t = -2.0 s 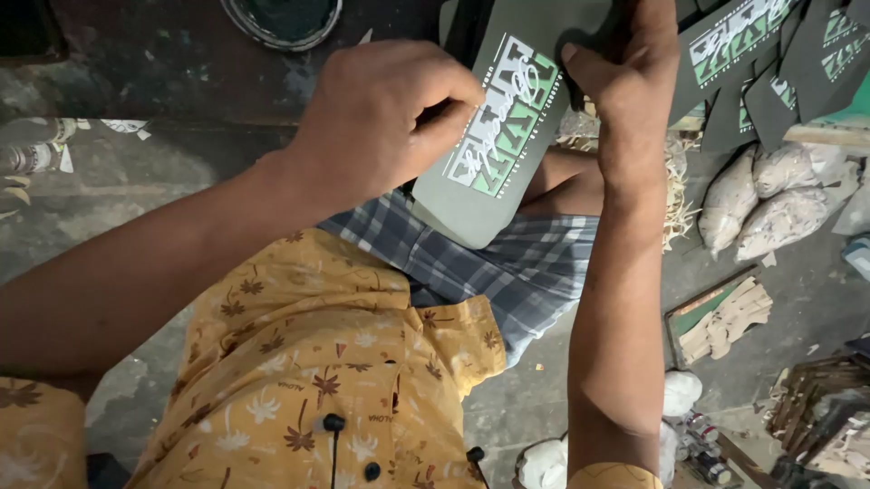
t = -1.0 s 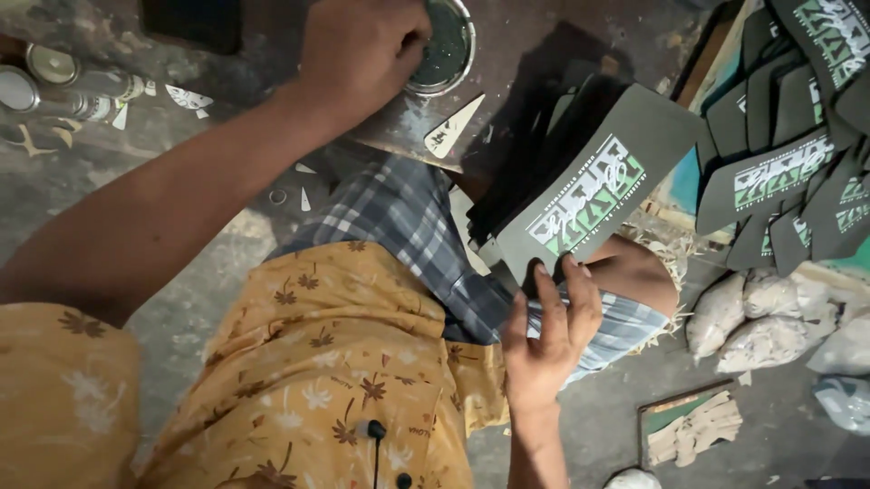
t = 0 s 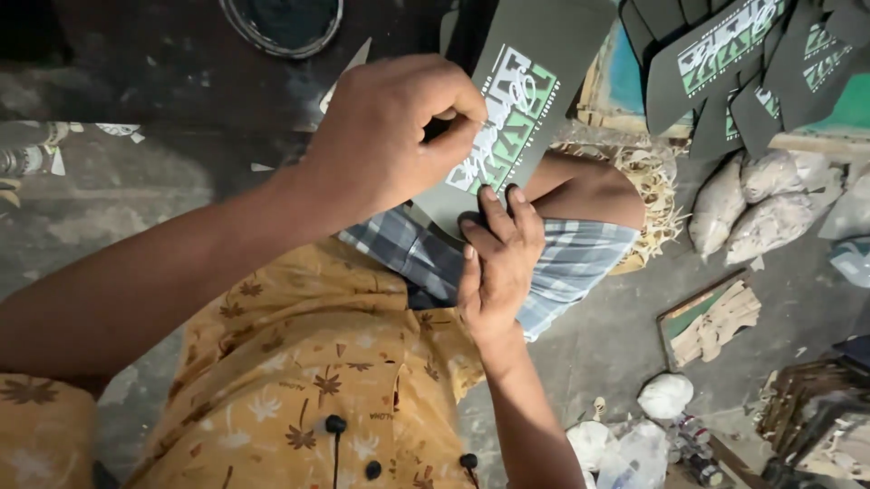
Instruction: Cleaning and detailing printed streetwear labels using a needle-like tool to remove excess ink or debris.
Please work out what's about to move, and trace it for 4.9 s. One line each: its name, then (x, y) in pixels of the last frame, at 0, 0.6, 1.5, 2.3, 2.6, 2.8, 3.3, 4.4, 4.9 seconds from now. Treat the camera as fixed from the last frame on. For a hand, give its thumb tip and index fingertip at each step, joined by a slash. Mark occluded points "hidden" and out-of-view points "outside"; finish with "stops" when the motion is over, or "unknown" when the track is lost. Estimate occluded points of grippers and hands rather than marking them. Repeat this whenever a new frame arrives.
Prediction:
thin metal needle: (488, 121) (485, 110) (479, 116) (482, 109) (470, 144) (462, 168) (464, 154) (462, 161) hidden
left hand: (474, 124)/(468, 115) (467, 113)/(458, 113) (462, 118)/(449, 119) (462, 118)/(454, 116) (454, 149)/(445, 151) (453, 168)/(439, 168) (456, 148)/(441, 152) (454, 152)/(440, 157) unknown

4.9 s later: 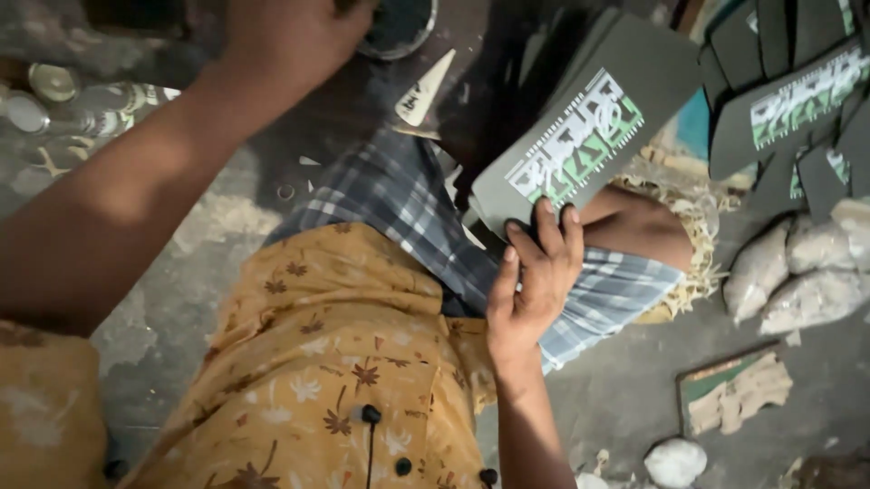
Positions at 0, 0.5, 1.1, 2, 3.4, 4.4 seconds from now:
dark green printed label: (585, 136) (581, 140) (588, 129) (593, 129) (581, 138) (602, 131)

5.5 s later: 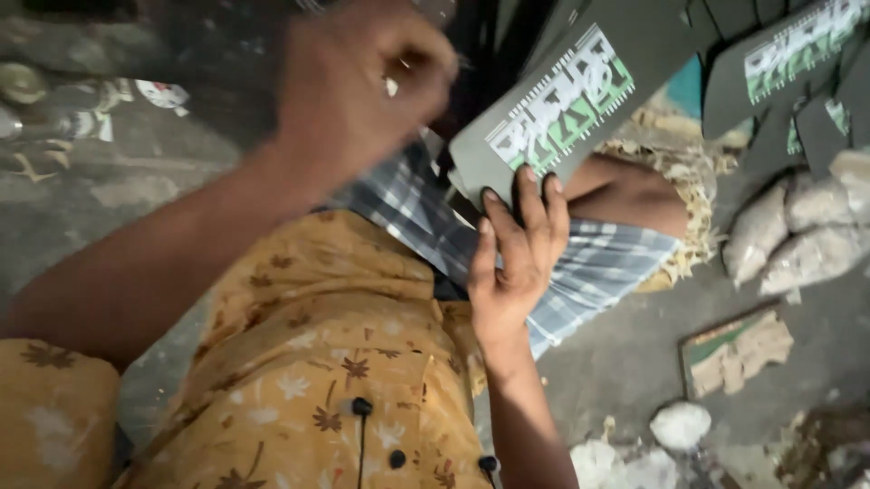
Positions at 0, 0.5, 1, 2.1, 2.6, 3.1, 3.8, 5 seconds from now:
thin metal needle: hidden hidden hidden (525, 114) (528, 114) (527, 112) (586, 91) (620, 75)
dark green printed label: (568, 98) (561, 109) (568, 101) (578, 99) (582, 102) (581, 102) (554, 106) (557, 116)
right hand: (487, 223)/(487, 197) (486, 226)/(485, 205) (492, 225)/(492, 200) (486, 221)/(489, 195) (485, 222)/(488, 196) (485, 222)/(488, 196) (487, 234)/(486, 214) (486, 241)/(484, 222)

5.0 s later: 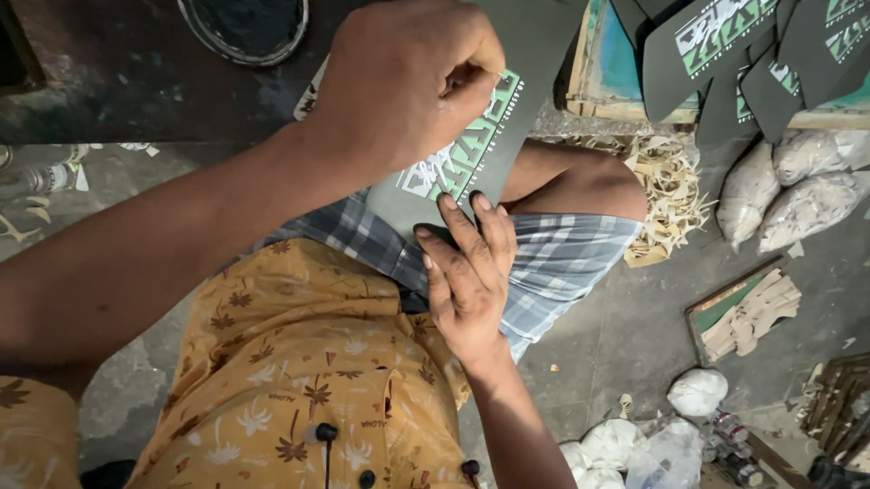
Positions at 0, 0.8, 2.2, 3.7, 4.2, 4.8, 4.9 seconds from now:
thin metal needle: (504, 73) (452, 91) (325, 103) hidden (342, 54) (385, 97) (388, 107)
dark green printed label: (473, 120) (470, 116) (564, 80) hidden hidden hidden hidden
dark green printed label: hidden hidden (461, 126) (461, 126) (459, 107) (482, 95) (479, 95)
left hand: (485, 72)/(467, 79) (432, 87)/(419, 95) (300, 107)/(290, 95) (223, 20)/(208, 13) (309, 46)/(311, 49) (352, 85)/(348, 81) (359, 96)/(355, 91)
right hand: (427, 255)/(421, 237) (429, 257)/(422, 238) (681, 173)/(723, 109) (438, 251)/(440, 216) (437, 242)/(440, 207) (449, 224)/(458, 187) (456, 224)/(459, 191)

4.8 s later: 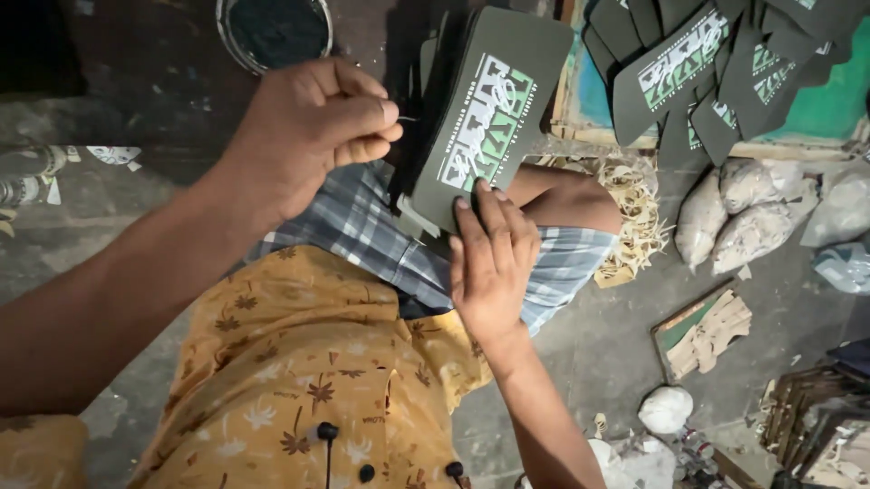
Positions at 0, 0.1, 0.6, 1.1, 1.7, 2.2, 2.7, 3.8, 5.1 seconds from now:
thin metal needle: (408, 118) (410, 127) (413, 131) (412, 140) (408, 144) (397, 137) (390, 130) (474, 133) (470, 134)
dark green printed label: (491, 121) (488, 121) (484, 120) (484, 117) (486, 120) (474, 118) (486, 147) hidden hidden
dark green printed label: hidden hidden hidden hidden hidden hidden (478, 118) (496, 133) (496, 136)
left hand: (381, 106)/(376, 104) (387, 116)/(382, 112) (391, 126)/(384, 115) (393, 134)/(384, 125) (388, 140)/(380, 129) (374, 133)/(365, 122) (368, 126)/(359, 114) (464, 138)/(455, 133) (463, 136)/(451, 133)
right hand: (455, 233)/(465, 199) (461, 234)/(467, 203) (455, 244)/(456, 220) (449, 238)/(449, 209) (431, 216)/(450, 191) (409, 216)/(436, 184) (518, 213)/(535, 185) (447, 243)/(443, 218) (444, 241)/(440, 218)

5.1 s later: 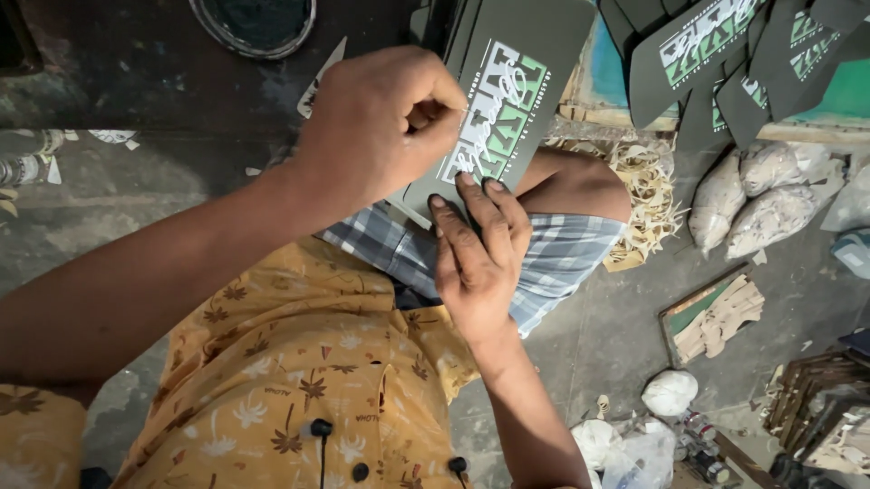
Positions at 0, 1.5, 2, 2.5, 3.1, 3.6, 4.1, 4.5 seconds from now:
thin metal needle: (469, 111) (470, 116) (468, 120) (465, 120) (457, 154) (456, 155) (457, 155) hidden
left hand: (461, 114)/(447, 111) (458, 117)/(447, 114) (457, 118)/(446, 115) (458, 123)/(443, 117) (452, 155)/(438, 154) (450, 153)/(434, 151) (449, 156)/(435, 151) (328, 52)/(320, 53)

